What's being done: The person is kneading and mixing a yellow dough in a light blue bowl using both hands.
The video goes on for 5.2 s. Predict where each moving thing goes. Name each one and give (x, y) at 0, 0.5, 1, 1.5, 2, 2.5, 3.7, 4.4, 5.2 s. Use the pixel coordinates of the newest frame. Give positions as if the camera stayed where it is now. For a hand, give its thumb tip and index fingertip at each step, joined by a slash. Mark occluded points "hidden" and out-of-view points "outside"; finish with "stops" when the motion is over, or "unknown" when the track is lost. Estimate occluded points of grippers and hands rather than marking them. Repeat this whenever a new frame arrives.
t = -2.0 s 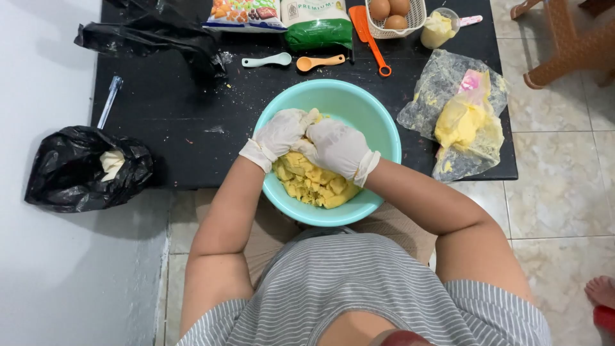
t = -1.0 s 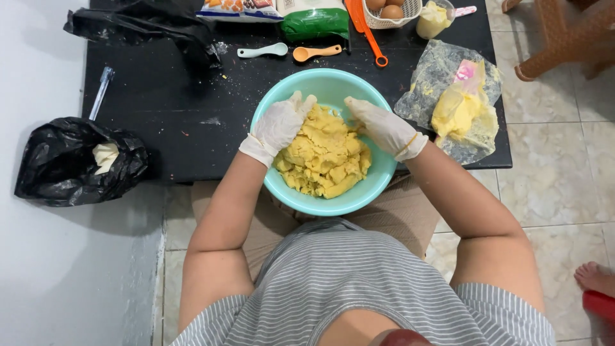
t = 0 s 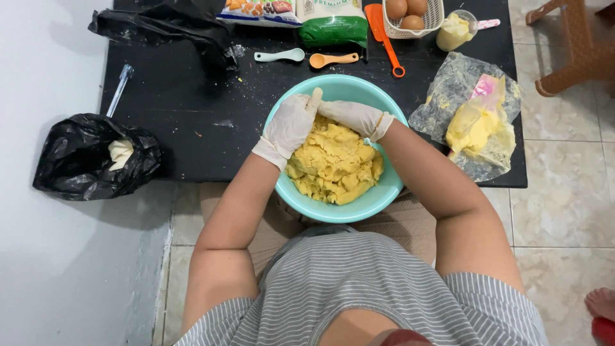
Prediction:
yellow dough: (333, 161) (331, 166) (330, 169) (331, 164) (338, 165) (337, 170) (337, 176) (339, 177) (339, 162)
light blue plastic bowl: (336, 148) (336, 148) (336, 148) (336, 148) (336, 148) (336, 148) (336, 148) (336, 148) (349, 150)
left hand: (319, 93)/(318, 111) (329, 108)/(326, 126) (318, 127)/(312, 127) (327, 107)/(327, 115) (316, 150)/(307, 125) (316, 138)/(309, 114) (344, 130)/(324, 139) (319, 176)/(321, 163) (304, 157)/(297, 165)
right hand: (309, 95)/(308, 110) (311, 128)/(328, 144) (323, 115)/(332, 127) (346, 107)/(354, 125) (319, 94)/(321, 107) (297, 152)/(293, 137) (318, 154)/(332, 144) (356, 144)/(354, 129) (306, 161)/(300, 127)

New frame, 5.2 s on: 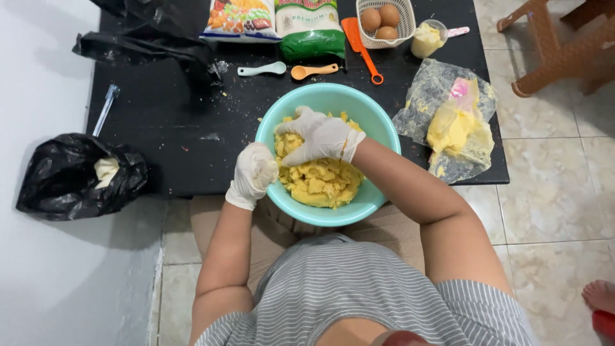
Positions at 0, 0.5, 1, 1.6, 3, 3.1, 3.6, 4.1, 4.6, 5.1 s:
left hand: (282, 164)/(277, 172) (280, 165)/(275, 173) (283, 157)/(267, 175) (279, 156)/(277, 131) (336, 144)/(316, 124) (335, 144)/(315, 126) (340, 156)/(323, 118) (342, 148)/(322, 115) (340, 149)/(322, 118) (331, 136)/(314, 109)
right hand: (285, 168)/(279, 136) (293, 160)/(291, 140) (289, 157)/(289, 139) (342, 139)/(353, 121) (306, 116)/(309, 124) (333, 129)/(327, 118) (309, 120)/(317, 114) (319, 125)/(319, 126) (313, 124)/(323, 118) (342, 108)/(342, 121)

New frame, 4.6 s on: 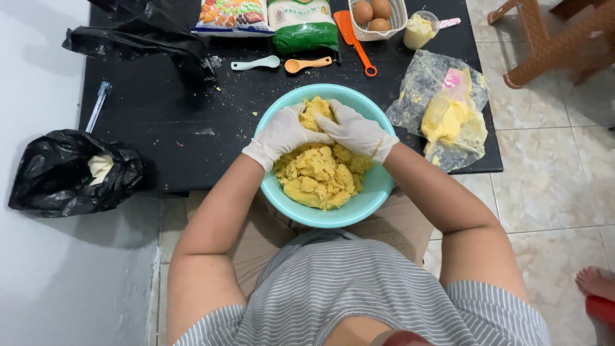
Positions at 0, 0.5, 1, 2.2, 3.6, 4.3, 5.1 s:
yellow dough: (320, 161) (321, 158) (319, 164) (318, 168) (311, 155) (310, 151) (313, 149)
left hand: (340, 139)/(320, 110) (331, 127)/(312, 102) (335, 138)/(326, 115) (332, 152)/(313, 132) (335, 122)/(324, 118) (325, 118)/(315, 95) (329, 122)/(312, 96)
right hand: (312, 116)/(321, 110) (340, 99)/(340, 113) (301, 101)/(303, 109) (316, 116)/(320, 121) (301, 128)/(306, 113) (337, 126)/(335, 112) (447, 114)/(389, 79)

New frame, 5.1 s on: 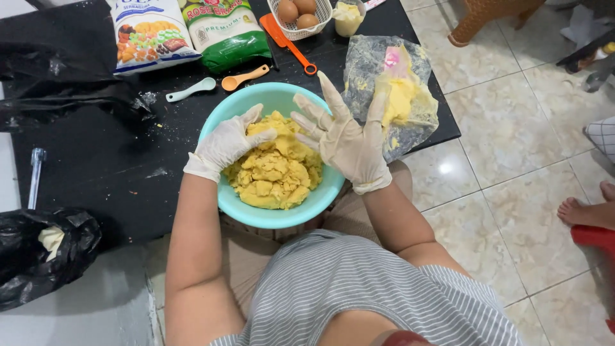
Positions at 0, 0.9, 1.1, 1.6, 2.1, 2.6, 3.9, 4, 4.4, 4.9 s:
left hand: (279, 132)/(259, 107) (280, 131)/(263, 110) (281, 130)/(264, 110) (279, 131)/(264, 111) (279, 131)/(263, 112) (280, 132)/(264, 111) (280, 133)/(264, 113) (279, 134)/(263, 113) (274, 124)/(263, 109) (225, 101)/(252, 93)
right hand: (387, 100)/(324, 77) (381, 114)/(398, 73) (381, 111)/(392, 80) (374, 107)/(390, 103) (382, 97)/(406, 72) (375, 107)/(394, 88) (372, 116)/(401, 114) (387, 110)/(406, 109) (504, 93)/(456, 78) (258, 142)/(252, 120)

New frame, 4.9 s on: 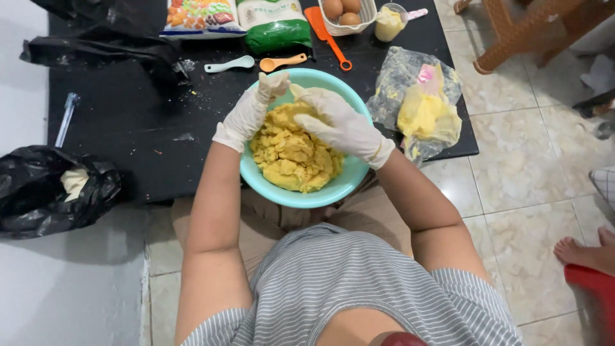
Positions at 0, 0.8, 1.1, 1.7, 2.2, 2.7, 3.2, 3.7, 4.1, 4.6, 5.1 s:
left hand: (268, 74)/(290, 75) (277, 73)/(295, 89) (281, 69)/(295, 86) (286, 74)/(294, 89) (296, 87)/(301, 105) (301, 158)/(309, 121) (313, 128)/(303, 120) (307, 156)/(310, 120) (284, 182)/(299, 139) (277, 163)/(283, 142) (276, 151)/(288, 122)
right hand: (293, 118)/(289, 99) (297, 126)/(300, 108) (271, 143)/(272, 111) (275, 113)/(293, 117) (305, 145)/(290, 105) (285, 157)/(287, 119) (282, 130)/(293, 113) (282, 163)/(280, 123) (308, 201)/(275, 132) (310, 173)/(279, 140) (311, 166)/(291, 132)

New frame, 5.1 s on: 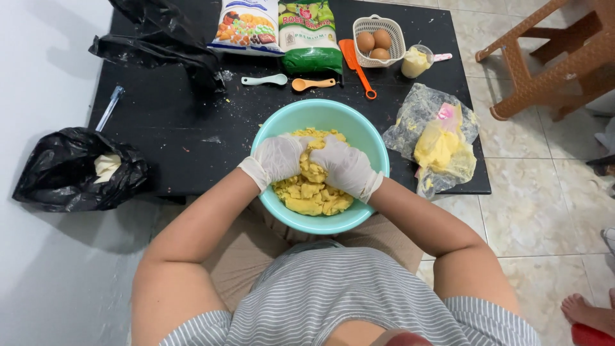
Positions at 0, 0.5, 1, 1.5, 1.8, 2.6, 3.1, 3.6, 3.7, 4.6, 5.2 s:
left hand: (295, 165)/(309, 140) (310, 189)/(331, 134) (304, 188)/(307, 155) (302, 171)/(308, 140) (302, 159)/(299, 133) (318, 125)/(287, 128) (323, 110)/(301, 127) (309, 102)/(299, 121) (313, 104)/(297, 124) (315, 98)/(298, 128) (307, 99)/(300, 127)
right hand: (326, 184)/(311, 149) (313, 178)/(307, 131) (308, 191)/(302, 137) (304, 166)/(307, 143) (307, 160)/(308, 137) (348, 127)/(354, 137) (332, 118)/(337, 134) (306, 115)/(317, 125) (295, 128)/(313, 128) (299, 136)/(321, 139) (293, 122)/(298, 117)

